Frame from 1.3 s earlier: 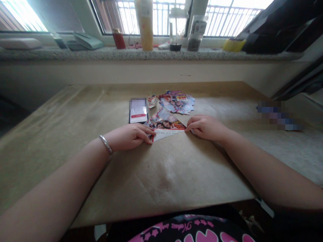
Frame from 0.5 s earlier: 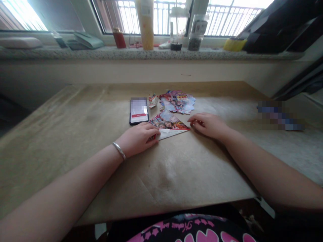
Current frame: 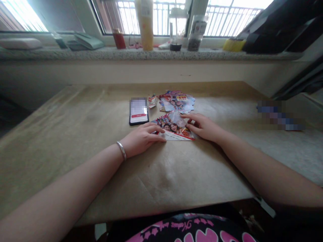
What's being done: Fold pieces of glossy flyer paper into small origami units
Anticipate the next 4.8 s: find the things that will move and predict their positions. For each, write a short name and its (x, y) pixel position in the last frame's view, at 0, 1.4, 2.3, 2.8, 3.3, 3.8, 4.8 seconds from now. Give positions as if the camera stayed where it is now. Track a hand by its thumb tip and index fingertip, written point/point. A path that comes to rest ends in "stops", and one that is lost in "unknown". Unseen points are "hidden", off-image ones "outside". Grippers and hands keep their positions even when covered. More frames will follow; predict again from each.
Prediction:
left hand: (159, 138)/(166, 142) (161, 146)/(171, 139) (160, 142)/(165, 135) (161, 144)/(168, 135) (161, 144)/(170, 134) (163, 143)/(170, 134) (164, 146)/(174, 138)
right hand: (187, 126)/(180, 118) (184, 137)/(180, 137) (183, 140)/(177, 142) (182, 134)/(178, 136) (185, 129)/(187, 131) (184, 128)/(187, 129) (175, 131)/(177, 132)

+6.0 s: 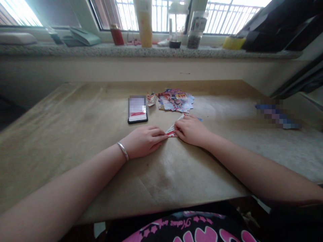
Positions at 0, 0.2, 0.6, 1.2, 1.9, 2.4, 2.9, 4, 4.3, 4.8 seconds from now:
right hand: (174, 131)/(177, 131) (171, 132)/(174, 132) (171, 132)/(175, 132) (171, 133)/(175, 133) (171, 133)/(175, 133) (171, 133)/(176, 133) (171, 133)/(175, 133) (175, 136)/(172, 137) stops

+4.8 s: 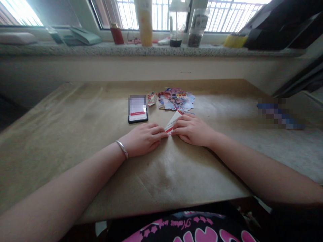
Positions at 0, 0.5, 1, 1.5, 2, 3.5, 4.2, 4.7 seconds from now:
folded glossy flyer sheet: (174, 123) (175, 123) (177, 124) (179, 124) stops
left hand: (161, 141)/(168, 136) (159, 141)/(167, 138) (160, 140)/(167, 138) (160, 140)/(167, 138) (159, 141)/(167, 138) (157, 141)/(162, 142) stops
right hand: (177, 134)/(171, 135) (183, 133)/(177, 135) (188, 132)/(180, 134) (194, 129)/(186, 134) (199, 128)/(191, 133) (183, 129)/(192, 121) (188, 128)/(196, 120) (195, 127)/(198, 125)

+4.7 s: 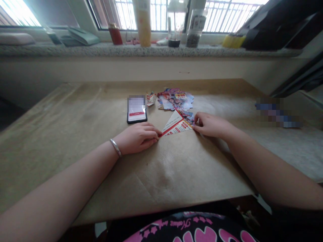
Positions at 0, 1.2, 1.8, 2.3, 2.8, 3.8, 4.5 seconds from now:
folded glossy flyer sheet: (179, 123) (170, 132) (172, 132) (173, 131) (172, 132) (171, 132) (170, 130)
left hand: (157, 140)/(160, 142) (159, 148)/(169, 141) (158, 144)/(170, 141) (158, 143)/(169, 140) (158, 141)/(164, 122) (154, 131)/(159, 121) (154, 135)/(151, 136)
right hand: (194, 126)/(196, 124) (183, 126)/(177, 123) (183, 122)/(180, 122) (185, 127)/(185, 127) (184, 134)/(178, 123) (183, 134)/(177, 123) (184, 130)/(182, 121)

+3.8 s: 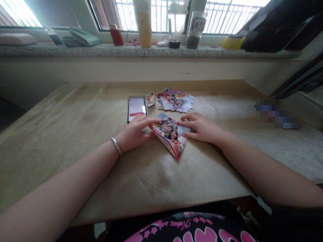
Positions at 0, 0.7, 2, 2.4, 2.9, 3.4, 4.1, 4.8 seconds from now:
folded glossy flyer sheet: (171, 133) (170, 131) (170, 133) (172, 128) (173, 128) (171, 128) (168, 125) (167, 126)
left hand: (155, 132)/(160, 122) (155, 136)/(151, 137) (154, 136)/(154, 127) (154, 137)/(153, 128) (154, 136)/(154, 132) (155, 133)/(155, 133) (161, 143)/(164, 143) (158, 149)/(172, 144)
right hand: (183, 134)/(177, 124) (185, 131)/(182, 122) (186, 129)/(183, 127) (189, 122)/(186, 121) (186, 124)/(182, 119) (178, 135)/(176, 134) (181, 138)/(179, 139) (182, 128)/(182, 128)

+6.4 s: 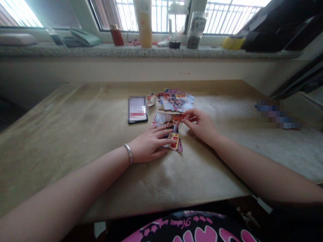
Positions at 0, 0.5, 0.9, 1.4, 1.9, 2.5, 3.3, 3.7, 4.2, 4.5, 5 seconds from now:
left hand: (166, 150)/(176, 143) (170, 151)/(177, 136) (171, 149)/(177, 137) (173, 160)/(176, 120) (172, 148)/(176, 119) (175, 144)/(174, 112) (176, 147)/(173, 109) (178, 146)/(170, 107) (177, 148)/(170, 110) (173, 151)/(170, 114) (175, 149)/(171, 119)
right hand: (183, 120)/(182, 117) (180, 121)/(182, 119) (179, 120)/(182, 118) (178, 122)/(182, 114) (179, 121)/(184, 120) (177, 114)/(182, 117) (180, 120)/(183, 119) (178, 136)/(174, 132) (179, 131)/(177, 133) (182, 129)/(174, 127) (182, 134)/(174, 130)

